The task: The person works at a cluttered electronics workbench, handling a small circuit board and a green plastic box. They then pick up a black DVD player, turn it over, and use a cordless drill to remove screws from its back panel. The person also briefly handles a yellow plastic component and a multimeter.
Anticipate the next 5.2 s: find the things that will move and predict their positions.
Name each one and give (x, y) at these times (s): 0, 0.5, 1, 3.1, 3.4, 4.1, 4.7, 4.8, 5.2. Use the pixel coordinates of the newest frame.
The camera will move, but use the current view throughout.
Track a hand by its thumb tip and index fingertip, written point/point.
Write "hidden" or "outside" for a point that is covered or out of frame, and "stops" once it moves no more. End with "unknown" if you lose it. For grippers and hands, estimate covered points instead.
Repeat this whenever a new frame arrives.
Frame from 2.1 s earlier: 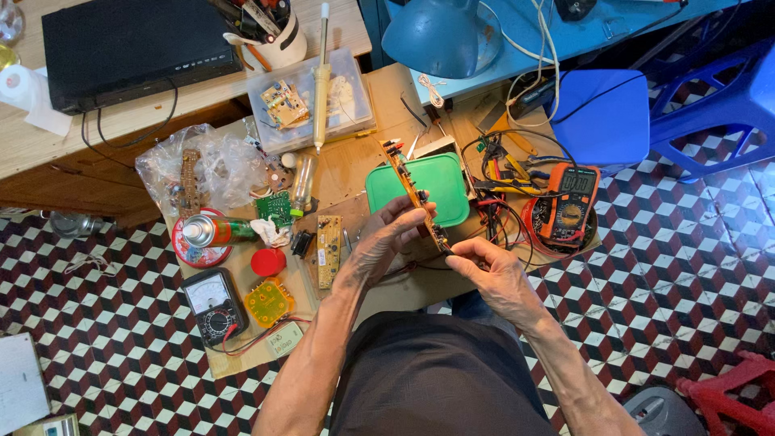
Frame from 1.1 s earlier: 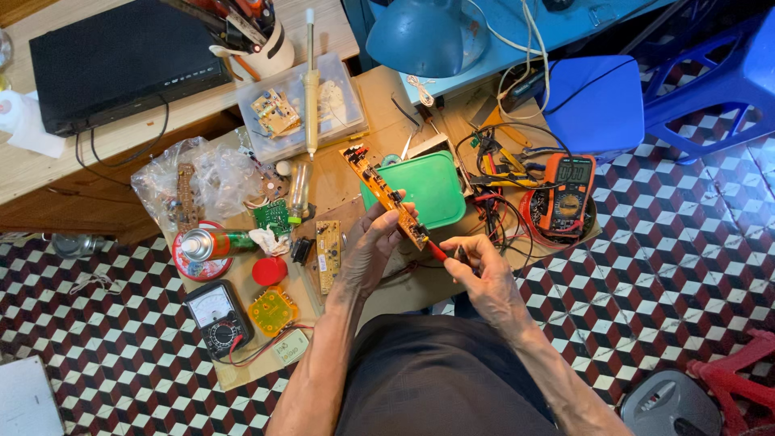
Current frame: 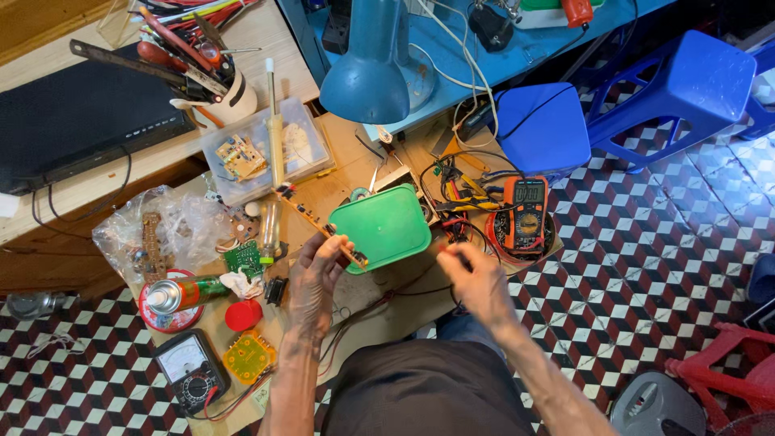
long narrow orange circuit board: (322, 225) (340, 260) (390, 238) outside outside outside outside outside hidden
small red-handled tool: (460, 257) (440, 223) hidden hidden hidden hidden hidden hidden hidden
left hand: (332, 244)/(333, 231) (325, 274)/(361, 252) (398, 266)/(401, 234) unknown
right hand: (445, 259)/(446, 257) (447, 234)/(459, 213) (420, 275)/(414, 240) outside outside outside (483, 76)/(479, 91) (464, 143)/(464, 158) (416, 303)/(388, 271)

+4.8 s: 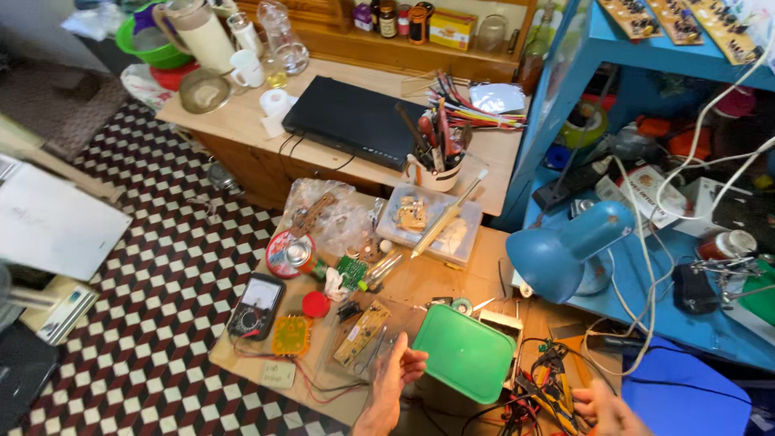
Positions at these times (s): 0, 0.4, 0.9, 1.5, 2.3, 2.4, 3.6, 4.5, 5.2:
plastic box with green lid: (464, 352) (464, 352) (462, 362) outside (496, 413) (482, 396) (501, 266) (492, 261) (492, 261)
round tin of white tissues: hidden hidden hidden (440, 351) (422, 288) (426, 281) (419, 283) (413, 277) (413, 277)
red and black multimeter leads: (327, 394) (327, 394) (327, 394) (327, 394) (327, 394) (327, 394) (327, 394) (327, 394) (283, 379)
left hand: (404, 339)/(416, 349) (417, 423)/(423, 408) (359, 418)/(369, 410) (422, 396)/(419, 343) (436, 302)/(414, 264) (439, 295)/(415, 259) (430, 307)/(404, 261) (355, 365)/(360, 341) (240, 367)/(242, 367)
right hand: (593, 377)/(581, 386) outside/(436, 405) (496, 376)/(490, 369) outside outside outside (509, 285)/(486, 290) (432, 359)/(446, 357) (277, 383)/(286, 382)

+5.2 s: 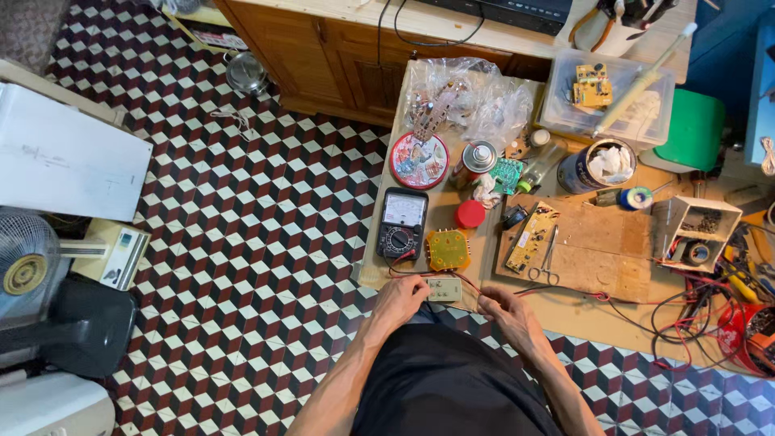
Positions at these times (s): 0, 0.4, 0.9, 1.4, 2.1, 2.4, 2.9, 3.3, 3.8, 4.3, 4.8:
yellow plastic component: (448, 249) (448, 249) (443, 240) (438, 249) (512, 261) (600, 234) (732, 213) (743, 206) (747, 202) (689, 205) (675, 133)
left hand: (428, 289)/(423, 288) (412, 310)/(404, 325) (357, 302)/(359, 297) (342, 234)/(346, 233) (516, 237)/(521, 243) (607, 221)/(599, 212) (730, 232)/(742, 196) (749, 211)/(721, 197) (748, 202)/(721, 191) (670, 191)/(653, 181) (554, 223)/(531, 212)
right hand: (485, 298)/(480, 294) (493, 315)/(489, 308) (429, 258)/(466, 241) (419, 266)/(464, 242) (526, 275)/(512, 267) (627, 251)/(605, 238) (751, 228)/(720, 203) (743, 218)/(710, 197) (731, 215)/(697, 196) (706, 219)/(676, 207) (673, 146)/(667, 145)

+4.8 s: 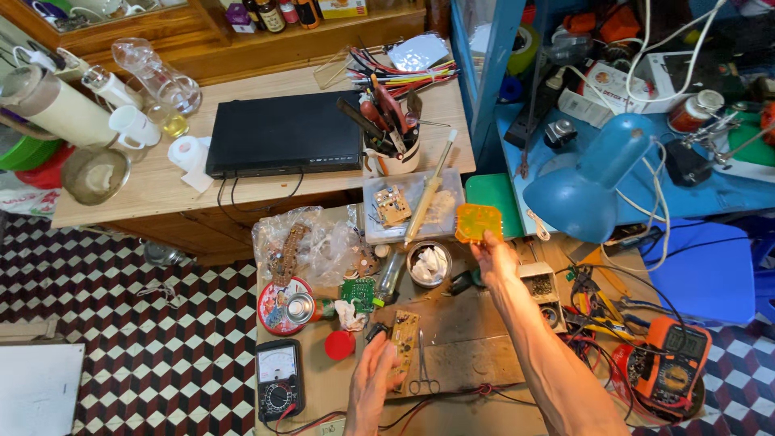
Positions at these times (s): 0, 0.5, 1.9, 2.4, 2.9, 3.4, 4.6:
black DVD player: (286, 133) (286, 133) (286, 133) (288, 145) (285, 174) (257, 163) (183, 371)
left hand: (387, 349)/(380, 336) (369, 374)/(366, 364) (154, 314)/(189, 330) (231, 134)/(230, 120) (258, 128)/(264, 129) (242, 115)/(246, 118) outside
right hand: (489, 231)/(487, 230) (492, 237)/(491, 234) (200, 356)/(223, 341) (228, 230)/(238, 233) (244, 203)/(249, 205) (231, 177)/(239, 185) (171, 374)/(174, 343)

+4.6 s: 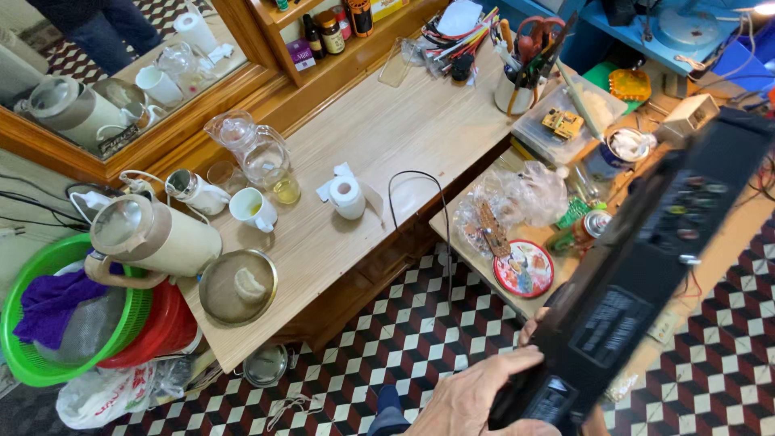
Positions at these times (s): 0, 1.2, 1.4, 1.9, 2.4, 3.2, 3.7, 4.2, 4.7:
black DVD player: (642, 272) outside outside outside outside (755, 369) (745, 360) (749, 275) (770, 314)
yellow circuit board with white label: (641, 219) (641, 219) (641, 219) (641, 219) (641, 219) (641, 219) (632, 203) (676, 165) (659, 145)
metal forceps: (664, 219) (664, 219) (664, 219) (664, 219) (664, 219) (664, 219) (664, 219) (664, 219) (649, 196)
left hand: (532, 422)/(520, 360) outside outside outside outside outside/(738, 434) outside/(741, 419) outside/(741, 343) outside
right hand: (579, 322)/(535, 312) outside outside outside outside (652, 225)/(646, 225) (632, 234)/(633, 220) (693, 184)/(689, 170) (650, 206)/(646, 202)

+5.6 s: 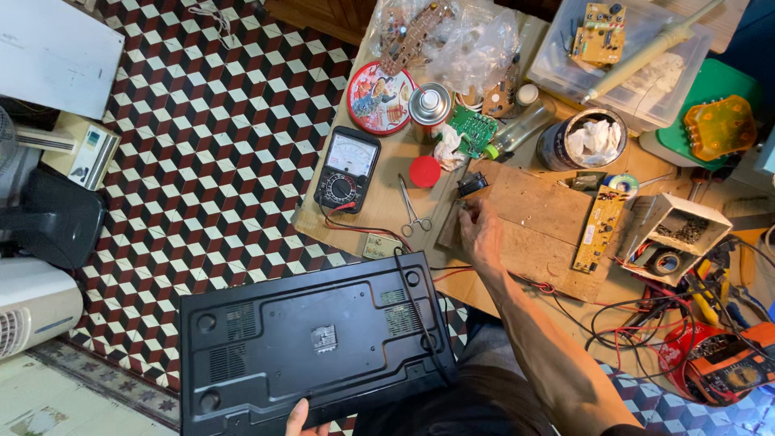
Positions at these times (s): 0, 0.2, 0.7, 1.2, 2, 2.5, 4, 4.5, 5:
black DVD player: (317, 345) (337, 333) (356, 315) (383, 303) (506, 260) (522, 255) (502, 259) (514, 256) (512, 259)
small black electronic component: (472, 184) (472, 184) (472, 184) (477, 189) (665, 268) (683, 249) (666, 83) (658, 78) (658, 78)
left hand: (315, 384)/(297, 363) (324, 382)/(306, 359) (337, 361)/(323, 339) (355, 347)/(343, 324) (472, 297)/(466, 281) (490, 277)/(483, 265) (467, 283)/(458, 269) (486, 272)/(479, 275) (480, 275)/(475, 273)
right hand: (464, 213)/(470, 208) (474, 209)/(476, 208) (506, 210)/(500, 204) (486, 199)/(487, 179) (680, 284)/(660, 286) (699, 259)/(693, 280) (687, 90)/(663, 116) (682, 222)/(643, 208) (642, 190)/(635, 188)

